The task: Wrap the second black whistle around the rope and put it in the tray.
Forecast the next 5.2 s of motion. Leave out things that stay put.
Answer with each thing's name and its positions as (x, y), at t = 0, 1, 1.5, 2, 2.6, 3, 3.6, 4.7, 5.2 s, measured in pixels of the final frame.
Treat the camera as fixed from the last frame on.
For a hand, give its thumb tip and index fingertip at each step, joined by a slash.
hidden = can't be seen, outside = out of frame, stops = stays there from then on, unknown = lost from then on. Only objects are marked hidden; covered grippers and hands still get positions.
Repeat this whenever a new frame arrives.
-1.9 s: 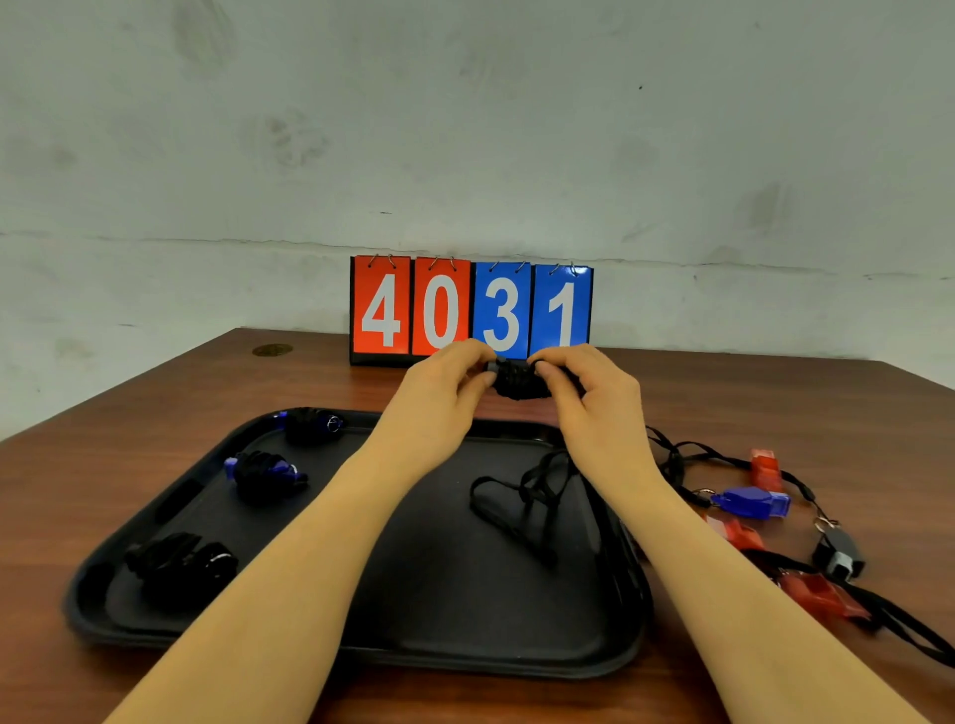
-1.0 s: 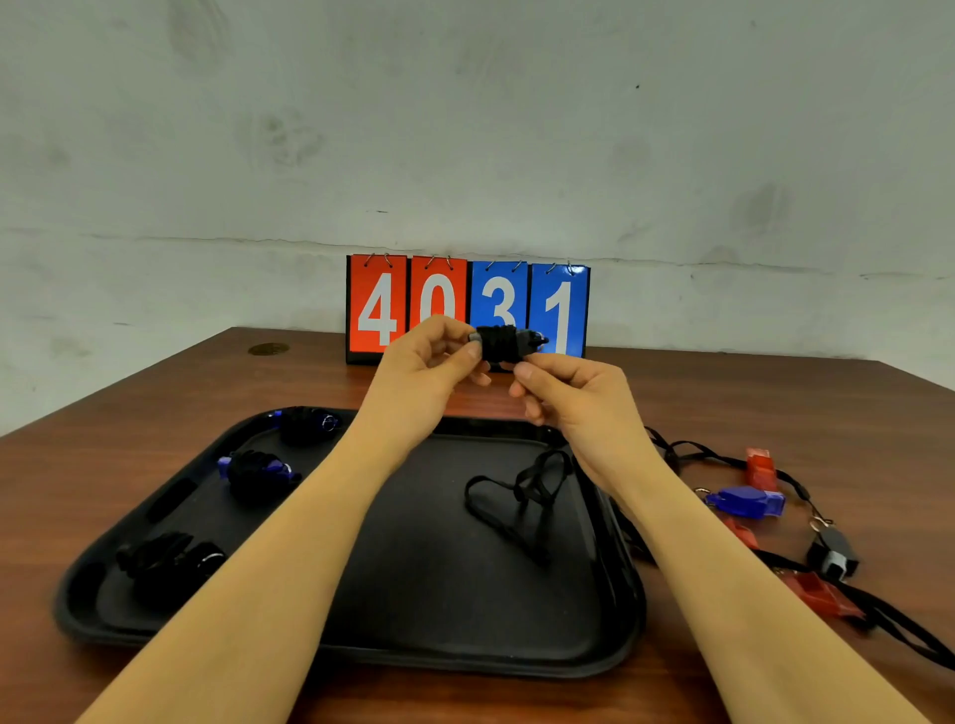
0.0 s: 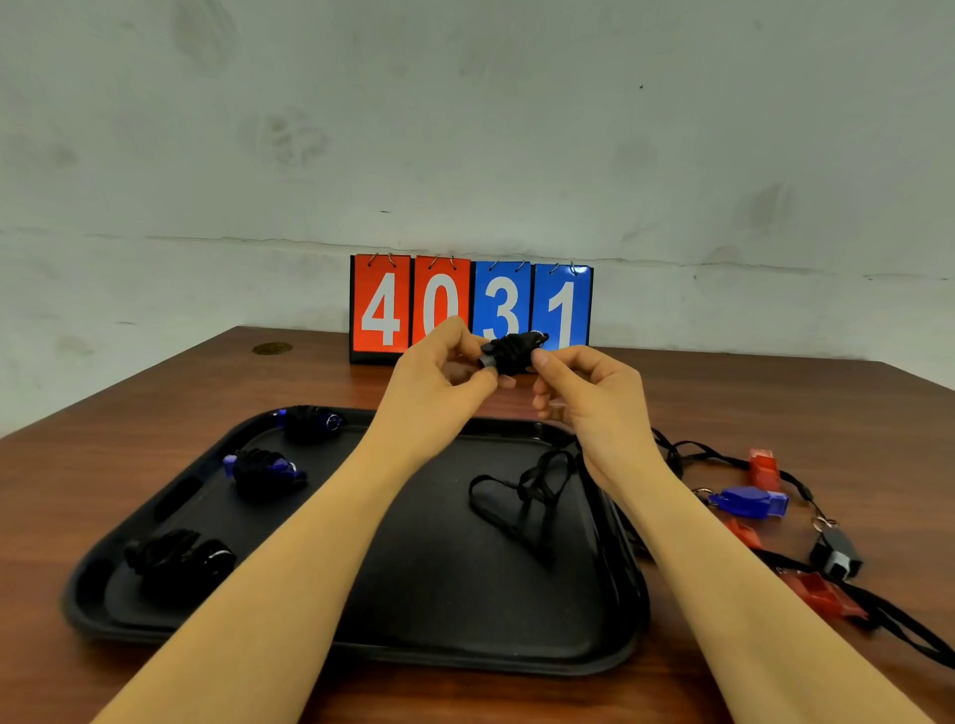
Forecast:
black whistle with black cord: (512, 354) (505, 366) (508, 368) (496, 373) (496, 382) (498, 380) (505, 385) (508, 380) (500, 375)
left hand: (497, 369)/(485, 367) (508, 377)/(520, 337) (508, 375)/(523, 345) (513, 359)/(516, 360) (519, 373)/(515, 369) (516, 376)/(513, 367) (525, 396)/(514, 367) (524, 386)/(510, 360) (515, 381)/(511, 360)
right hand: (535, 353)/(530, 367) (531, 369)/(532, 348) (531, 362)/(535, 351) (521, 373)/(519, 363) (522, 380)/(524, 378) (519, 375)/(519, 374) (524, 384)/(532, 379) (530, 377)/(529, 379) (523, 371)/(521, 379)

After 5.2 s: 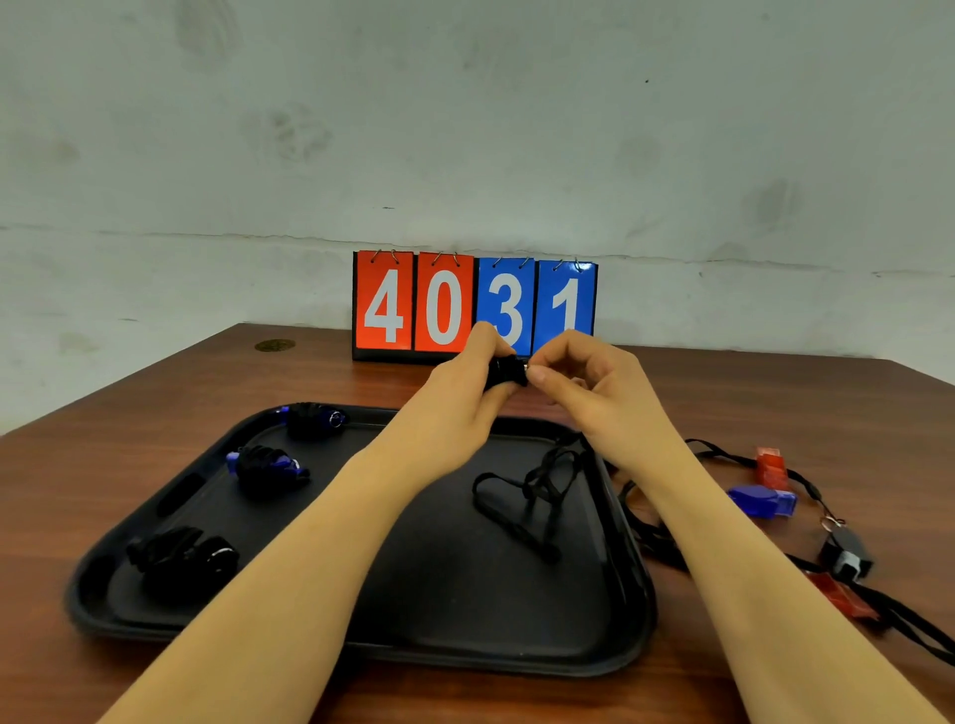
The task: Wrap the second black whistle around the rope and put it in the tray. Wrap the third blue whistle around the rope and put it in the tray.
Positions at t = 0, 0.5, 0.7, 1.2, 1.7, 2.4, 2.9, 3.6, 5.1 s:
black whistle with black cord: (504, 372) (505, 374) (500, 378) (497, 379) (469, 381) (418, 419) (427, 424) (424, 431) (424, 431)
left hand: (519, 378)/(516, 357) (521, 386)/(517, 363) (524, 394)/(517, 365) (507, 388)/(507, 351) (482, 393)/(486, 367) (426, 425)/(435, 398) (432, 430)/(439, 376) (548, 493)/(522, 439) (502, 426)/(508, 402)
right hand: (528, 368)/(526, 376) (537, 377)/(541, 377) (536, 372)/(541, 366) (540, 385)/(535, 385) (505, 392)/(500, 387) (467, 426)/(449, 420) (462, 414)/(455, 397) (578, 459)/(535, 431) (612, 340)/(582, 339)

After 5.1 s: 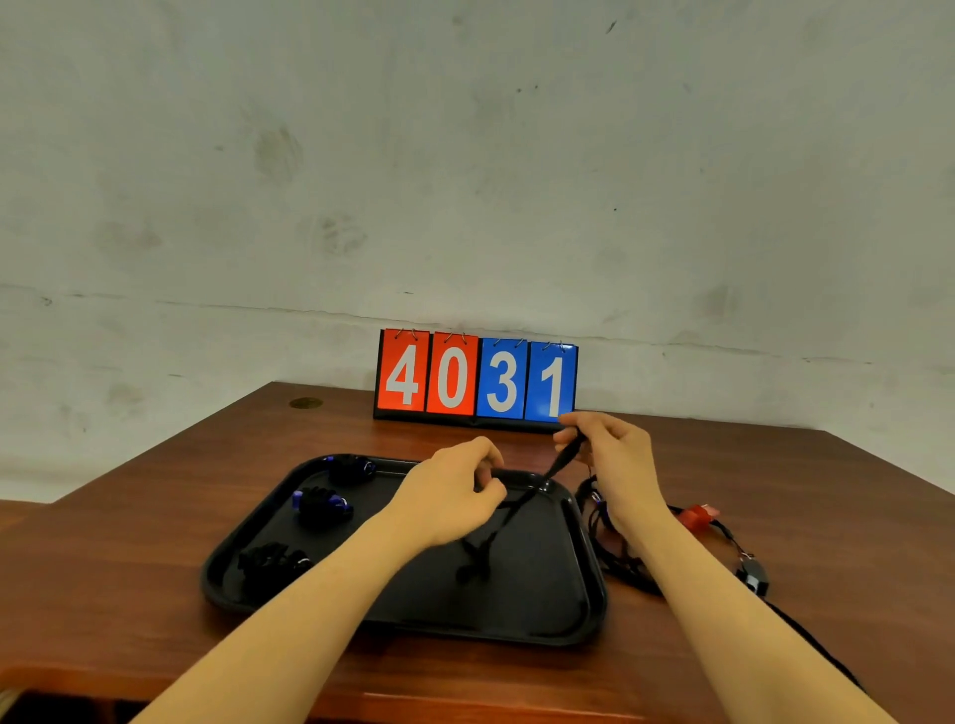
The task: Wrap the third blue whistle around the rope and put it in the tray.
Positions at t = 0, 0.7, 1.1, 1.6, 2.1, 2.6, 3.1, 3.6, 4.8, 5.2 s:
blue whistle with black cord: hidden (595, 526) (525, 480) (470, 487) (477, 472) (473, 456) (471, 449) (473, 438) (479, 452) (505, 469)
left hand: (503, 475)/(508, 458) (599, 478)/(597, 476) (542, 425)/(546, 430) (509, 413)/(511, 405) (491, 414)/(492, 412) (497, 453)/(487, 452) (470, 456)/(476, 419) (461, 437)/(460, 428) (480, 445)/(484, 439) (491, 462)/(496, 446)
right hand: (580, 416)/(559, 415) (593, 421)/(582, 405) (593, 425)/(587, 405) (534, 439)/(531, 405) (511, 425)/(504, 422) (534, 416)/(528, 427) (549, 434)/(534, 428) (557, 425)/(548, 415) (480, 466)/(464, 456) (501, 441)/(491, 429)

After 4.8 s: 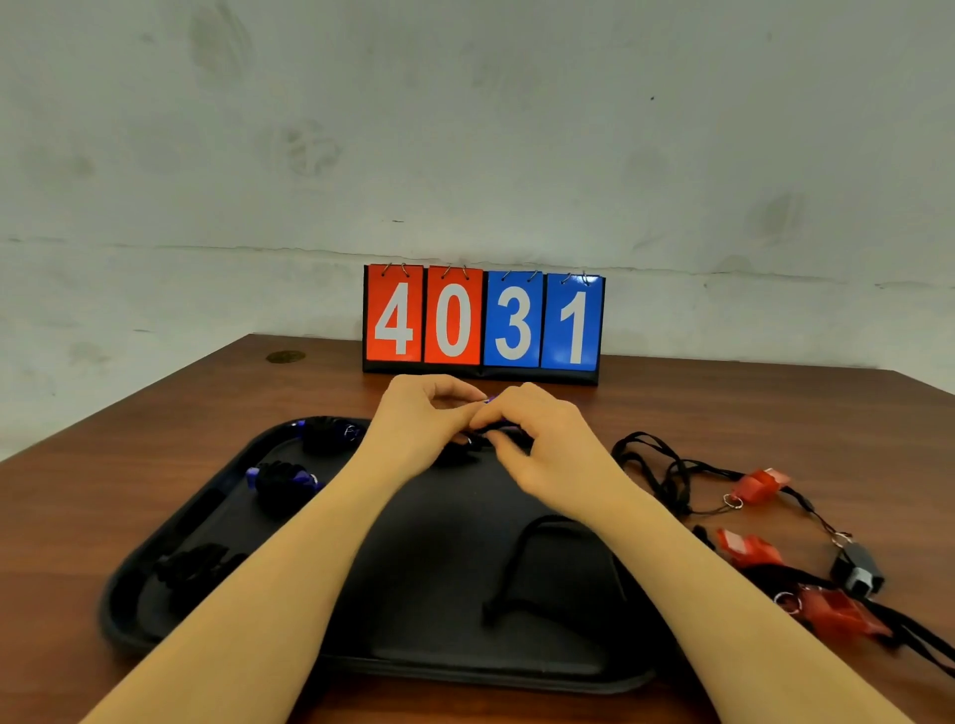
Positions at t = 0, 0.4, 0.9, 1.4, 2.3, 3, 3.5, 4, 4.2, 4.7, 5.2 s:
blue whistle with black cord: (486, 411) (521, 432) (532, 440) (510, 379) (511, 403) (524, 386) (492, 369) (484, 385) (501, 395) (530, 427) (520, 386)
left hand: (487, 402)/(492, 394) (503, 425)/(508, 404) (504, 429)/(511, 411) (478, 386)/(478, 374) (486, 396)/(492, 379) (488, 383)/(497, 364) (463, 370)/(461, 359) (464, 380)/(468, 367) (475, 385)/(481, 372) (501, 413)/(513, 402) (487, 384)/(496, 365)
right hand: (488, 430)/(467, 418) (515, 397)/(501, 381) (519, 400)/(517, 388) (498, 407)/(492, 409) (514, 389)/(509, 380) (529, 390)/(520, 376) (491, 407)/(482, 410) (506, 393)/(496, 389) (516, 380)/(507, 373) (532, 388)/(527, 372) (531, 392)/(515, 388)

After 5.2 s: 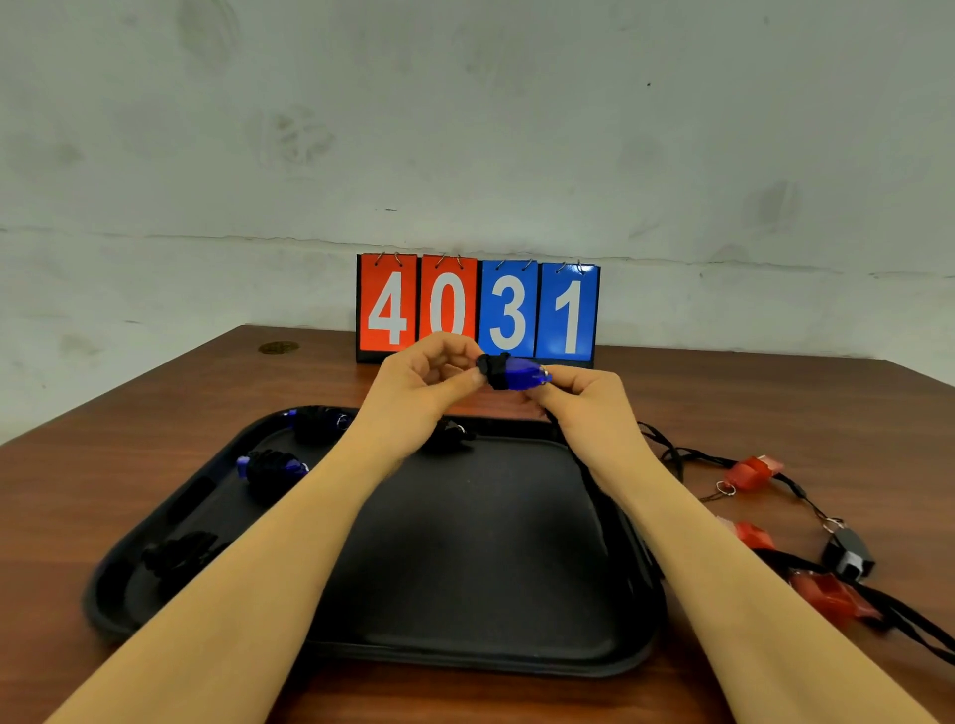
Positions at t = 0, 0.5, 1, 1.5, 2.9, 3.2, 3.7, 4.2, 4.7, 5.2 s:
blue whistle with black cord: (513, 373) (483, 364) (477, 376) (509, 399) (463, 365) (471, 373) (499, 382) (515, 376) (502, 358) (498, 374)
left hand: (480, 372)/(489, 352) (455, 362)/(457, 350) (454, 370)/(455, 359) (482, 388)/(491, 376) (439, 359)/(436, 347) (448, 366)/(450, 352) (471, 373)/(479, 357) (483, 372)/(491, 356) (475, 365)/(476, 349) (492, 373)/(492, 345)
right hand: (525, 380)/(509, 376) (487, 396)/(472, 402) (506, 375)/(495, 369) (530, 362)/(516, 356) (486, 402)/(476, 401) (500, 381)/(491, 373) (529, 367)/(519, 357) (535, 363)/(535, 358) (519, 367)/(515, 361) (514, 377)/(508, 369)

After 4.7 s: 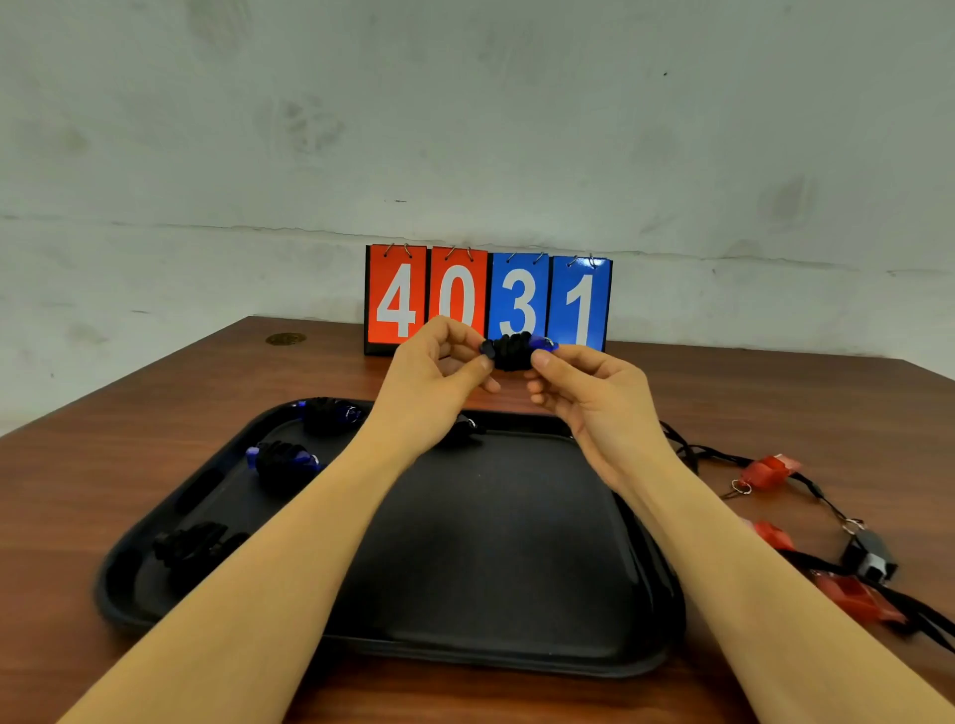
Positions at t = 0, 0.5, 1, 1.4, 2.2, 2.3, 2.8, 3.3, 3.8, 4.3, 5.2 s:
blue whistle with black cord: (516, 351) (512, 367) (505, 372) (500, 379) (498, 384) (495, 386) (486, 381) (488, 383) (500, 388) (488, 381) (491, 377)
left hand: (488, 357)/(490, 341) (506, 366)/(505, 337) (514, 383)/(504, 357) (518, 388)/(521, 346) (515, 394)/(509, 362) (513, 396)/(509, 365) (503, 368)/(499, 360) (504, 367)/(504, 367) (506, 361)/(509, 365) (501, 360)/(500, 353) (508, 362)/(523, 354)
right hand: (534, 360)/(530, 353) (528, 370)/(523, 362) (535, 368)/(530, 361) (531, 368)/(536, 366) (532, 378)/(522, 371) (530, 383)/(518, 375) (517, 384)/(509, 376) (511, 385)/(514, 374) (518, 383)/(523, 378) (509, 383)/(511, 367) (513, 383)/(511, 374)

